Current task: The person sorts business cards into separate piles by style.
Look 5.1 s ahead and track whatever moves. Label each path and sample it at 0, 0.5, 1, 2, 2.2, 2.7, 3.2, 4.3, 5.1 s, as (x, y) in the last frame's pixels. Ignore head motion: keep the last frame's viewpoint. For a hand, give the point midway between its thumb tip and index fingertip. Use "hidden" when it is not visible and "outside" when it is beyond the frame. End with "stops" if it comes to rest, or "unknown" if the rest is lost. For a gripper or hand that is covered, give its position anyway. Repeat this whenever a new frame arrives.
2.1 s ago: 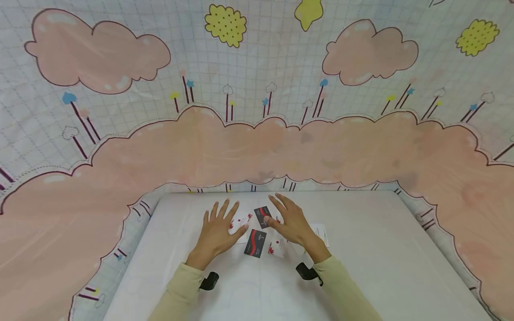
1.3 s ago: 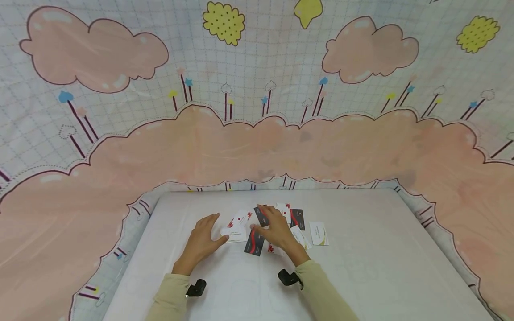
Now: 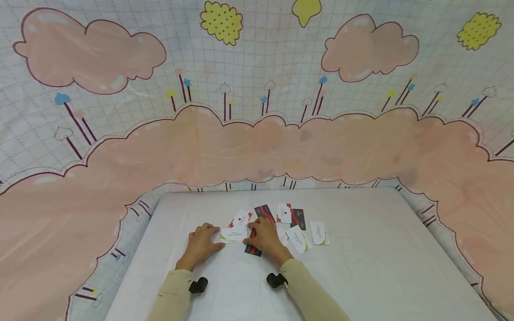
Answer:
white business card with yellow-green trim: (234, 235) (233, 235) (233, 235) (231, 230) (230, 231) (232, 236) (235, 247) (239, 269) (239, 273)
left hand: (216, 237) (217, 237) (218, 238) (215, 231) (214, 232) (216, 238) (221, 249) (224, 271) (225, 272)
right hand: (240, 233) (239, 234) (238, 234) (237, 228) (237, 228) (242, 234) (247, 246) (251, 269) (252, 272)

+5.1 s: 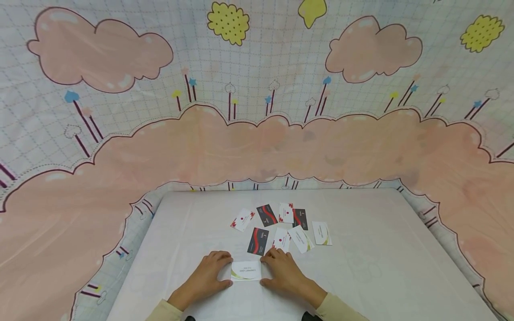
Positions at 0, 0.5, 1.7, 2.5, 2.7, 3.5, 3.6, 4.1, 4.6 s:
white business card with yellow-green trim: (246, 270) (234, 267) stops
left hand: (227, 270) (228, 263) (265, 228) (281, 228) (282, 229) (286, 234) stops
right hand: (255, 271) (260, 261) (303, 232) (305, 239) (304, 240) (304, 245) stops

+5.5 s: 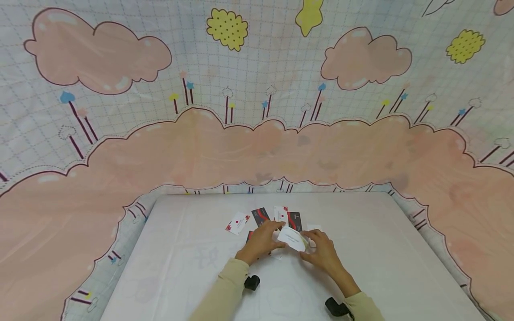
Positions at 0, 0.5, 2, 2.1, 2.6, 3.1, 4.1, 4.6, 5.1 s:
white business card with yellow-green trim: (292, 238) (289, 236) (267, 245) (265, 247) (255, 258) (248, 264) (244, 271) stops
left hand: (280, 235) (273, 233) (247, 247) (244, 250) (234, 262) (227, 268) (223, 275) (223, 272) (233, 262)
right hand: (294, 243) (293, 240) (272, 249) (269, 251) (260, 260) (252, 266) (248, 275) (251, 270) (268, 254)

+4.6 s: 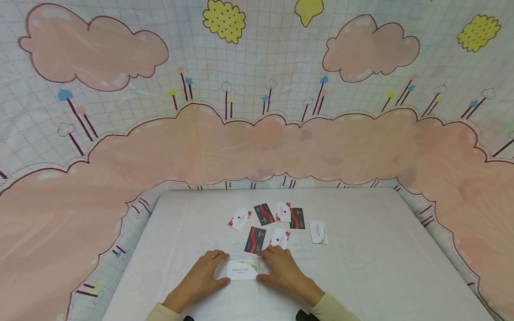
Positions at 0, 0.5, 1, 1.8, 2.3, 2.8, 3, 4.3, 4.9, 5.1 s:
white business card with yellow-green trim: (319, 232) (319, 232) (319, 232) (319, 232) (319, 232) (317, 232) (318, 232) (317, 231) (312, 226) (309, 225)
left hand: (224, 268) (233, 258) (257, 250) (294, 239) (304, 239) (307, 239) (307, 239) (305, 239) (300, 233) (298, 232)
right hand: (252, 266) (269, 250) (293, 235) (314, 226) (317, 223) (317, 223) (317, 224) (321, 226) (318, 225) (317, 224)

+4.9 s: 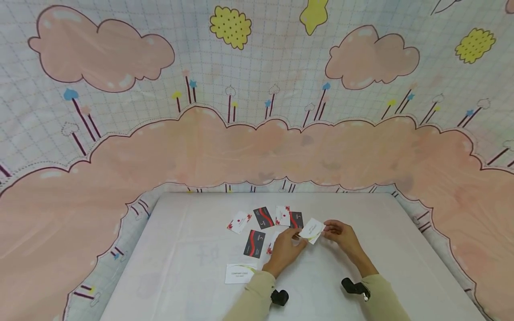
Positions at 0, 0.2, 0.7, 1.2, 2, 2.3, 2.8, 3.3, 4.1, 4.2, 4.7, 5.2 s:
white business card with yellow-green trim: (312, 230) (309, 229) (300, 226) (296, 229) (283, 235) (277, 237) (263, 244) (253, 255) (243, 269) stops
left hand: (299, 236) (298, 235) (289, 232) (282, 234) (266, 238) (260, 241) (245, 246) (235, 257) (226, 271) stops
right hand: (318, 229) (316, 228) (307, 227) (302, 226) (287, 234) (282, 238) (270, 244) (260, 256) (251, 271) stops

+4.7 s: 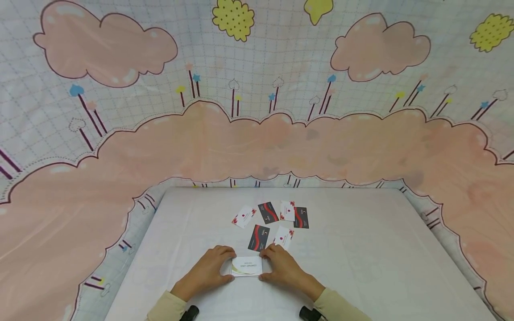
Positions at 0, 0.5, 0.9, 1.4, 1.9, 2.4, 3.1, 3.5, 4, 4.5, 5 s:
left hand: (230, 266) (230, 266) (230, 261) (239, 245) (245, 232) (245, 234) (248, 241) (247, 242) (246, 239) (246, 237) (249, 236)
right hand: (254, 267) (254, 267) (260, 260) (270, 240) (276, 220) (272, 218) (262, 231) stops

